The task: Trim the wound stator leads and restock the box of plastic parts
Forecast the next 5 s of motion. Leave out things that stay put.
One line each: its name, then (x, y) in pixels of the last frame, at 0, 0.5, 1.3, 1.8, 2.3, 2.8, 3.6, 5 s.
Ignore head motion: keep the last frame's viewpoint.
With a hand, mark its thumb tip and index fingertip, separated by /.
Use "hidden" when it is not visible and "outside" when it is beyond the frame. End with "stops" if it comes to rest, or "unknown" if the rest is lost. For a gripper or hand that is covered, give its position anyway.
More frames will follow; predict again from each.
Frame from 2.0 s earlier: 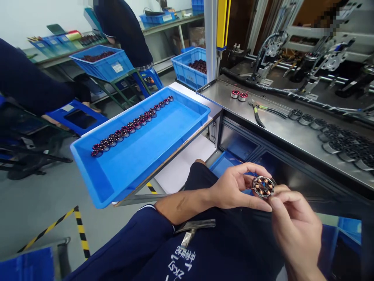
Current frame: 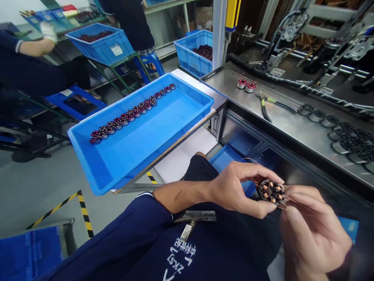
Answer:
copper-wound stator: (271, 191) (275, 190) (286, 197) (291, 194) (300, 198) (300, 199) (303, 208) (299, 209)
left hand: (275, 210)/(282, 188) (280, 212)/(287, 186) (298, 228)/(301, 192) (297, 223)/(292, 186) (285, 207)/(292, 199) (299, 224)/(293, 193) (310, 221)/(295, 202) (293, 206)/(313, 219)
right hand: (283, 206)/(289, 200) (280, 212)/(290, 212) (291, 211)/(288, 216) (302, 202)/(302, 205) (306, 203)/(309, 208) (318, 211)/(312, 214) (314, 220)/(326, 217) unknown

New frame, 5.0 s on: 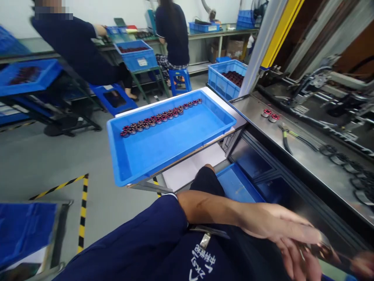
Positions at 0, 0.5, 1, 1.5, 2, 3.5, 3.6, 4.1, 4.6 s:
copper-wound stator: (323, 251) (311, 242) (320, 239) (312, 216) (318, 240) (302, 232) (303, 235) (278, 199) (255, 175)
left hand: (320, 246)/(336, 266) (320, 226)/(332, 267) (331, 257)/(333, 238) (320, 233)/(314, 211) (316, 269)/(325, 208) (309, 244)/(323, 239) (309, 243)/(325, 242) (286, 219)/(289, 196) (261, 173)/(263, 170)

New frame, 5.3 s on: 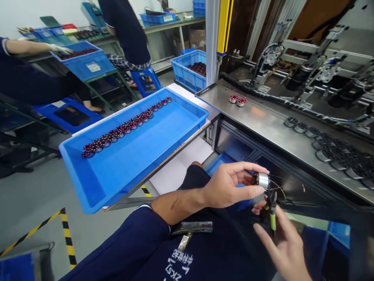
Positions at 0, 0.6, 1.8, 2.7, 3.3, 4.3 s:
copper-wound stator: (261, 180) (263, 185) (261, 190) (262, 197) (262, 191) (254, 187)
green and black wire cutters: (272, 212) (272, 217) (271, 213) (277, 205) (274, 224) (279, 211)
left hand: (266, 193)/(269, 173) (268, 200)/(271, 179) (269, 198)/(271, 192) (270, 213)/(269, 195) (257, 202)/(274, 194) (255, 200)/(260, 181)
right hand: (256, 223)/(262, 200) (260, 225)/(264, 206) (264, 220)/(273, 204) (268, 218)/(276, 196) (271, 256)/(266, 221) (272, 236)/(266, 210)

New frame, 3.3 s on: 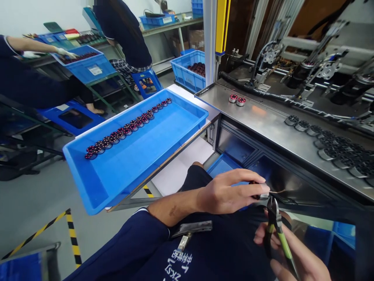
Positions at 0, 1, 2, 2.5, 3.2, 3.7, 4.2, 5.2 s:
copper-wound stator: (261, 191) (253, 187) hidden hidden hidden hidden hidden hidden
red-wound stator: (233, 98) (233, 98) (233, 98) (233, 98) (231, 96) (258, 185) (268, 203) (267, 199)
green and black wire cutters: (275, 224) (280, 211) (264, 139) (260, 119) stops
left hand: (256, 202)/(272, 194) (255, 200)/(259, 181) (165, 116)/(163, 114) (163, 108)/(160, 101) (235, 102)/(236, 85) (258, 199)/(263, 163) (270, 223)/(275, 182) (267, 225)/(272, 179)
right hand: (272, 256)/(266, 221) (272, 236)/(267, 210) unknown

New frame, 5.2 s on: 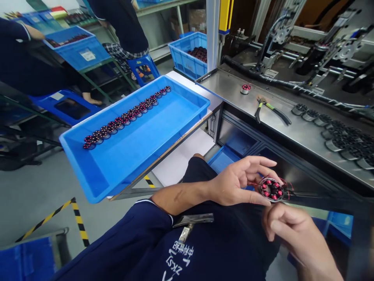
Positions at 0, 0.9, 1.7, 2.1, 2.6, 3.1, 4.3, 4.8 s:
red-wound stator: (272, 190) (274, 195) (274, 189) (272, 185) (273, 190) (277, 189) (292, 203) (287, 194)
left hand: (272, 215)/(279, 169) (283, 218)/(289, 191) (283, 210)/(288, 185) (280, 207)/(284, 181) (275, 209)/(288, 185) (280, 209)/(290, 185) (304, 235)/(305, 192) (289, 205)/(298, 191)
right hand: (276, 218)/(276, 233) (281, 204)/(285, 203) (297, 187)/(288, 188) (282, 198)/(282, 204) (281, 205)/(287, 196) (280, 211)/(286, 212) (309, 213)/(298, 215) (298, 201)/(299, 207)

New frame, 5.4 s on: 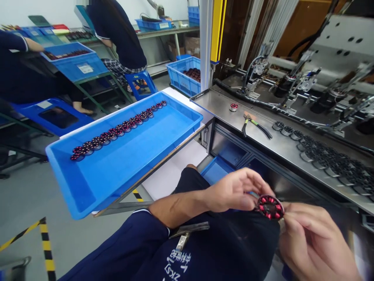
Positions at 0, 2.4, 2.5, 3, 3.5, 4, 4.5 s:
red-wound stator: (270, 207) (268, 205) (271, 205) (265, 198) (271, 198) (269, 193) (267, 181)
left hand: (255, 210)/(261, 192) (255, 217)/(264, 195) (258, 201)/(270, 193) (252, 197)/(248, 176) (258, 191)/(262, 176) (272, 210)/(269, 182) (269, 197)/(260, 176)

